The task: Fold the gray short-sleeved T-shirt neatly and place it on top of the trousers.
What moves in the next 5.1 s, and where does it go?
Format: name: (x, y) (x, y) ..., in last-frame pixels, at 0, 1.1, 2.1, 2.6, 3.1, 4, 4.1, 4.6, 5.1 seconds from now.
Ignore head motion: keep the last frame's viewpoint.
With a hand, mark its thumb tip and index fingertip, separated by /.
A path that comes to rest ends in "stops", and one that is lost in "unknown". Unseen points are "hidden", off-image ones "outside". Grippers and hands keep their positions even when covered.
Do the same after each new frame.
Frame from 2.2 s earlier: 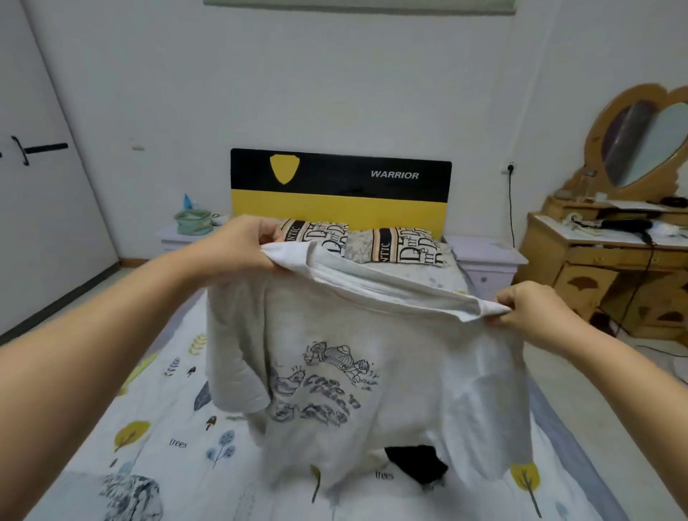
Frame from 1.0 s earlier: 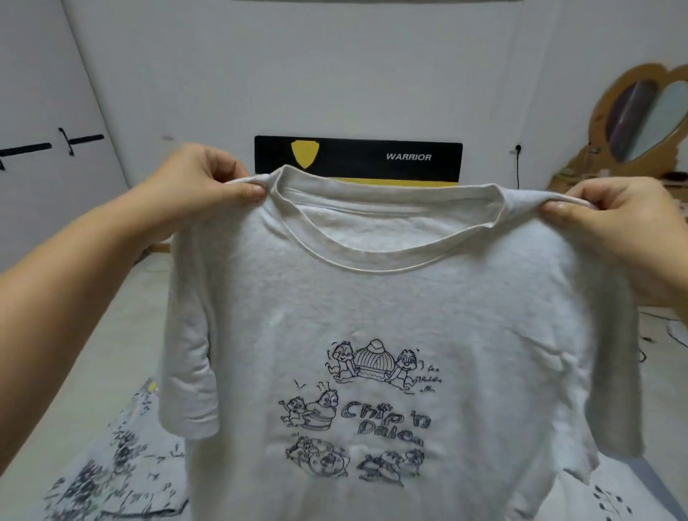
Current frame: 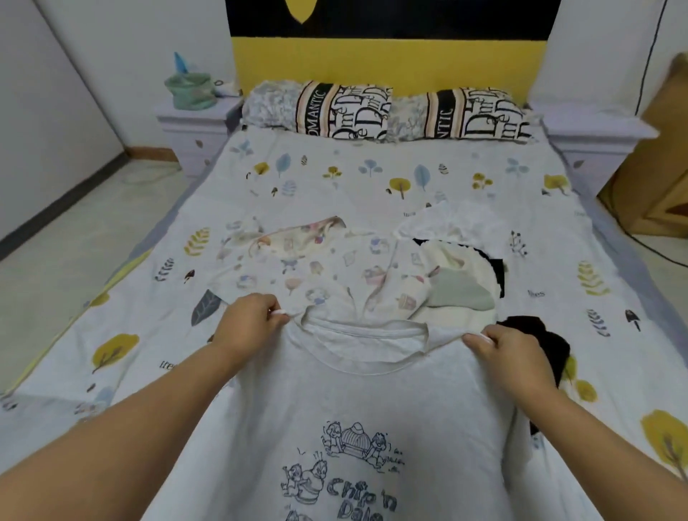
gray Chip 'n Dale T-shirt: (360, 446) (361, 448) (362, 451) (364, 446) (421, 464) (393, 448) (386, 451) (378, 460) (379, 473)
left hand: (286, 310)/(271, 320) (255, 364)/(248, 366) (320, 375)/(314, 345) (314, 324)/(307, 306) (463, 367)/(480, 349) (461, 352)/(456, 355) (443, 363)/(448, 353) (446, 354)/(447, 353) (438, 399)/(450, 381)
right hand: (466, 333)/(490, 358) (467, 391)/(468, 389) (453, 370)/(467, 357) (452, 347)/(464, 355) (502, 413)/(518, 418) (434, 428)/(430, 409) (402, 438)/(402, 411) (455, 434)/(465, 448) (422, 445)/(441, 433)

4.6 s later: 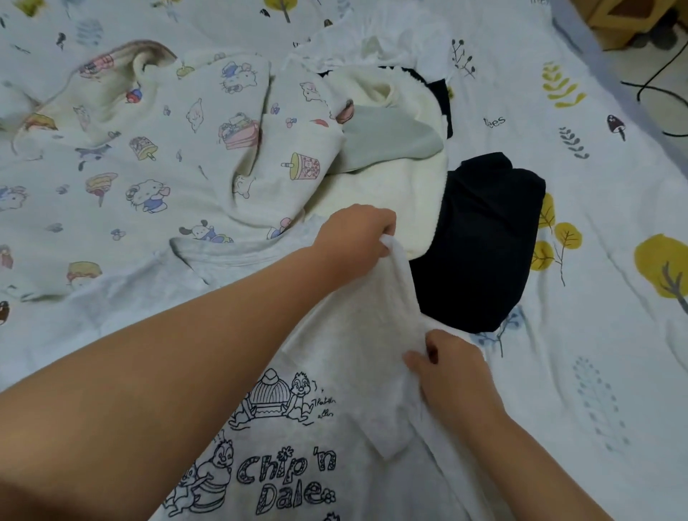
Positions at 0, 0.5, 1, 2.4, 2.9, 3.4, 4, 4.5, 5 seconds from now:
gray Chip 'n Dale T-shirt: (306, 419) (313, 434) (281, 441) (108, 455) (211, 453) (200, 455) (218, 450) (220, 445) (223, 469)
left hand: (384, 236)/(385, 234) (381, 305)/(395, 273) (302, 298)/(313, 285) outside (48, 416)/(34, 426) (43, 449)/(40, 495) (66, 485)/(51, 492) (115, 454)/(77, 469) (124, 418)/(130, 372)
right hand: (412, 346)/(429, 364) (368, 378)/(393, 346) (375, 365)/(370, 338) (38, 290)/(62, 308) (117, 298)/(117, 265) (120, 295)/(142, 257) (205, 327)/(178, 267) (134, 294)/(139, 286) (143, 366)/(127, 320)

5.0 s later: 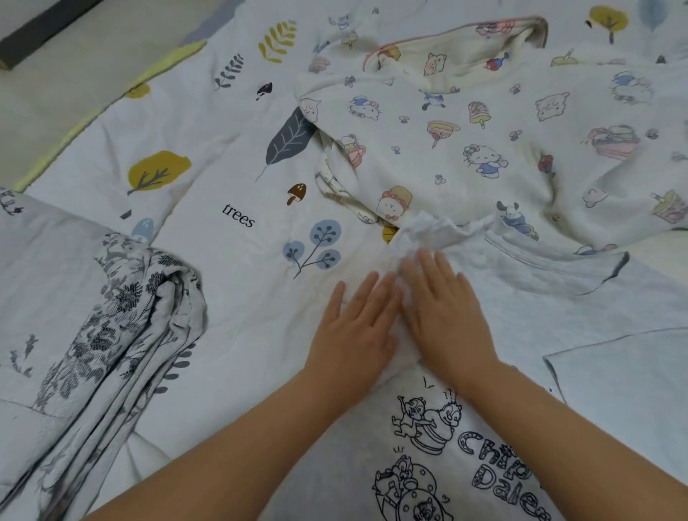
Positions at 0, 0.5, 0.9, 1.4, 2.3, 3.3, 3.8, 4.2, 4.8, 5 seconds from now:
gray Chip 'n Dale T-shirt: (462, 430) (469, 451) (476, 493) outside outside (572, 422) (550, 372) (522, 371) (535, 370) (540, 367)
left hand: (391, 334)/(388, 296) (388, 357)/(388, 310) outside/(340, 474) outside outside (334, 184)/(328, 211) (429, 185)/(417, 159) (453, 265)/(471, 226) (333, 389)/(314, 387) (307, 377)/(301, 394)
right hand: (405, 298)/(410, 254) (461, 350)/(468, 305) outside outside outside outside outside (631, 322)/(665, 281) outside outside

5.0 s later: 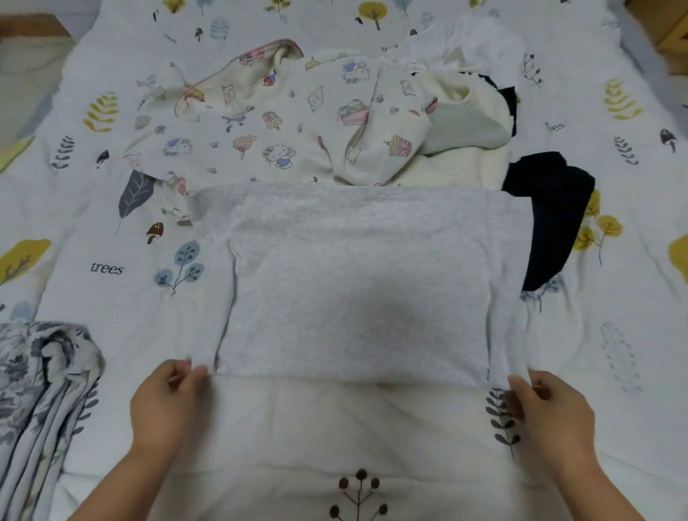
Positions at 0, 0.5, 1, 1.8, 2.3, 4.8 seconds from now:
gray Chip 'n Dale T-shirt: (360, 285) (357, 291) (360, 296) (362, 365) (343, 342) (253, 351)
left hand: (199, 367)/(194, 380) (167, 353)/(164, 365) (188, 321)/(183, 343) (189, 420)/(177, 422) (442, 295)/(447, 285) (150, 295)/(161, 301)
right hand: (515, 376)/(514, 393) (527, 364)/(528, 374) (515, 330)/(513, 349) (511, 453)/(514, 439) (502, 428)/(509, 420) (172, 440)/(169, 437)

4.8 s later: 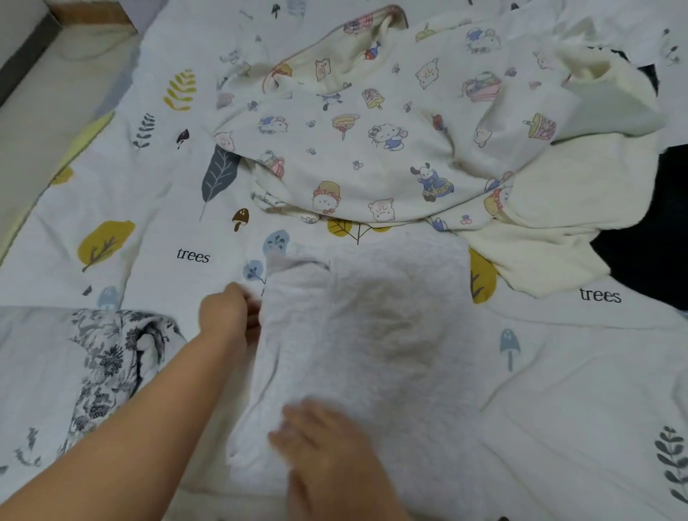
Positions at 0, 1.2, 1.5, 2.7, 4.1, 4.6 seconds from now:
gray Chip 'n Dale T-shirt: (365, 360) (353, 348) (352, 347) (366, 360) (377, 284) (370, 279)
left hand: (242, 288)/(254, 295) (322, 233)/(315, 242) (316, 209)/(318, 223) (307, 469)/(333, 431) (359, 281)/(356, 240) (281, 234)/(273, 249)
right hand: (298, 465)/(288, 458) (382, 224)/(388, 230) (382, 237)/(371, 212) (424, 453)/(408, 420) (398, 289)/(409, 245) (446, 279)/(459, 266)

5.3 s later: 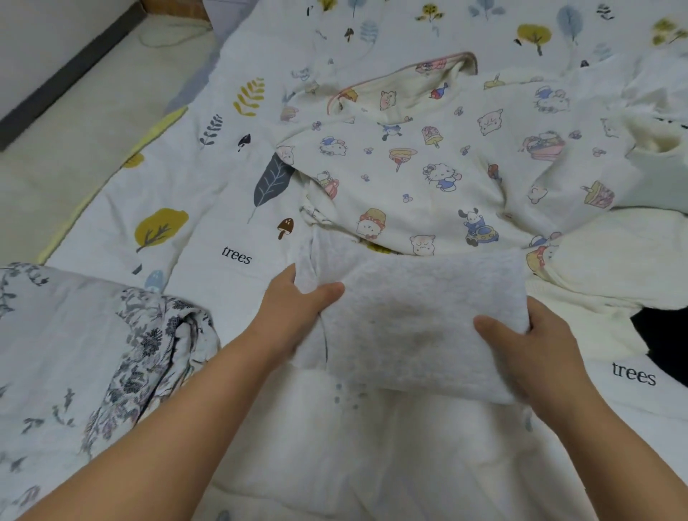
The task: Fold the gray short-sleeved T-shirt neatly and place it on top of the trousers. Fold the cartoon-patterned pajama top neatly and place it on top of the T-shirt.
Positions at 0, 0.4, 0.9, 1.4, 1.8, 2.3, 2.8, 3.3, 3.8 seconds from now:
gray Chip 'n Dale T-shirt: (414, 320) (242, 342) outside (4, 462) (17, 442) (11, 416) (11, 416) (11, 416) hidden
cartoon-patterned pajama top: (446, 161) (446, 161) (446, 161) (446, 161) (446, 161) (446, 161) (446, 161) (446, 161) (435, 174)
left hand: (341, 283)/(331, 268) (113, 343)/(113, 309) outside outside (14, 457)/outside outside (68, 389)/(76, 409) (352, 246)/(354, 244) (401, 172)/(399, 149)
right hand: (478, 315)/(481, 311) (337, 287)/(332, 273) outside (69, 342)/(65, 306) (15, 433)/(16, 364) (0, 389)/outside (227, 386)/(225, 385) (550, 293)/(532, 300) (559, 174)/(555, 152)

